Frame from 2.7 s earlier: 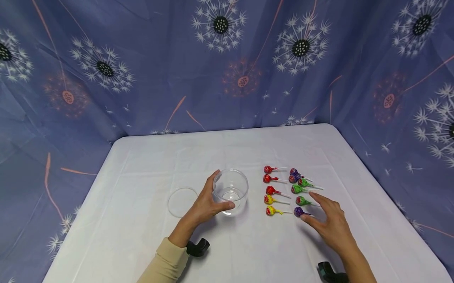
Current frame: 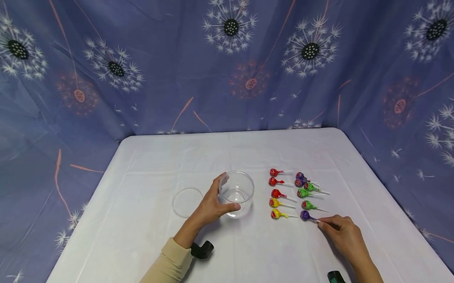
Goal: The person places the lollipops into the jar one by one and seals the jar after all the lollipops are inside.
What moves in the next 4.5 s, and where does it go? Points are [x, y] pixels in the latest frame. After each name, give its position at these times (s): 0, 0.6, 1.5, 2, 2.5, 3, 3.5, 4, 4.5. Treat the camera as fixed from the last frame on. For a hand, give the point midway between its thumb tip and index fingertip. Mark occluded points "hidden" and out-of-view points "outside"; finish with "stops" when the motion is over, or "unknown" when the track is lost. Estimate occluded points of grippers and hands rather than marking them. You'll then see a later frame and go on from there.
purple lollipop: [307, 216] [306, 212] [290, 193] [273, 182] [255, 180] [239, 183] [233, 187] [233, 191] [234, 194]
right hand: [324, 223] [324, 219] [309, 198] [291, 185] [273, 182] [255, 183] [246, 185] [239, 186] [238, 190]

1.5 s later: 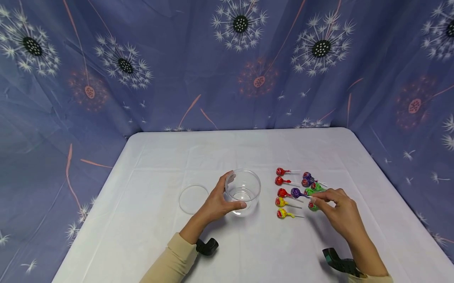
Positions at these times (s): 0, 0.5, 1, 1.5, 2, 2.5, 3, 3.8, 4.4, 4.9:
purple lollipop: [298, 193] [281, 181] [263, 179] [246, 182] [240, 186] [239, 190] [240, 193] stops
right hand: [316, 198] [299, 185] [280, 182] [262, 182] [253, 184] [246, 185] [244, 188] [246, 185] [279, 178] [310, 183]

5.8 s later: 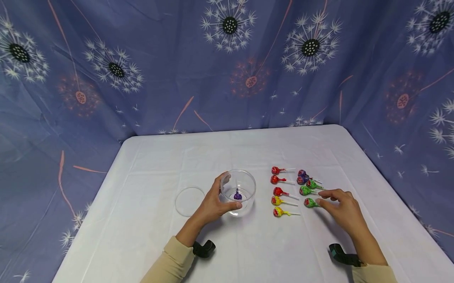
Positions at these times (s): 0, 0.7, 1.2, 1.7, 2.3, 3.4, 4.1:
green lollipop: [311, 204] [311, 204] [311, 204] [312, 204] [311, 202] [285, 182] [256, 178]
right hand: [324, 197] [326, 206] [327, 209] [329, 210] [328, 209] [302, 185] [273, 177]

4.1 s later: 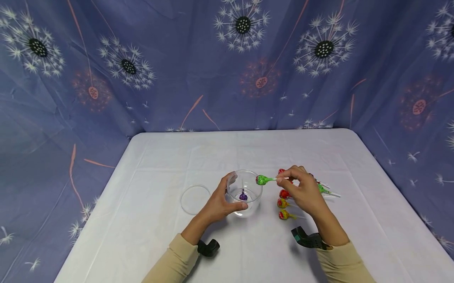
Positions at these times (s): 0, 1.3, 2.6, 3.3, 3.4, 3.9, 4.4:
green lollipop: [264, 180] [245, 189] [243, 211] stops
right hand: [281, 179] [254, 182] [248, 189] [258, 180] [261, 179] [278, 179] [300, 185]

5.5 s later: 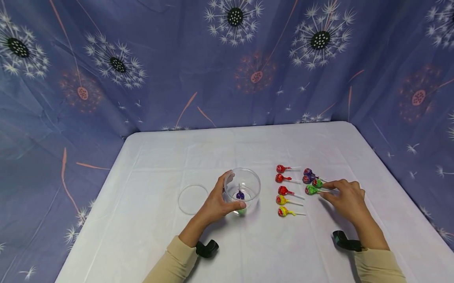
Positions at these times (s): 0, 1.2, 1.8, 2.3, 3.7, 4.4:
green lollipop: [312, 190] [312, 191] [312, 185] [297, 175] [241, 183] [239, 193]
right hand: [328, 191] [333, 197] [332, 191] [316, 180] [258, 180] [248, 186]

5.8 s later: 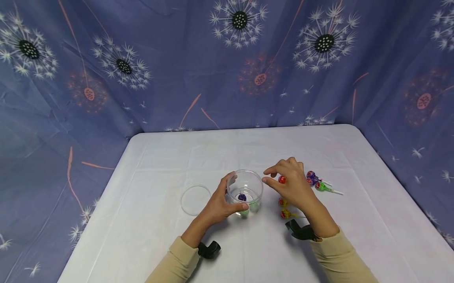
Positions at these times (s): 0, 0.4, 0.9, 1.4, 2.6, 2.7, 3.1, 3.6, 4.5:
green lollipop: [322, 186] [322, 186] [322, 186] [322, 186] [322, 186] [322, 186] [323, 187] [322, 184] [289, 173]
right hand: [268, 179] [289, 180] [314, 184] [331, 187] [340, 194] [341, 194] [340, 194] [341, 188] [308, 175]

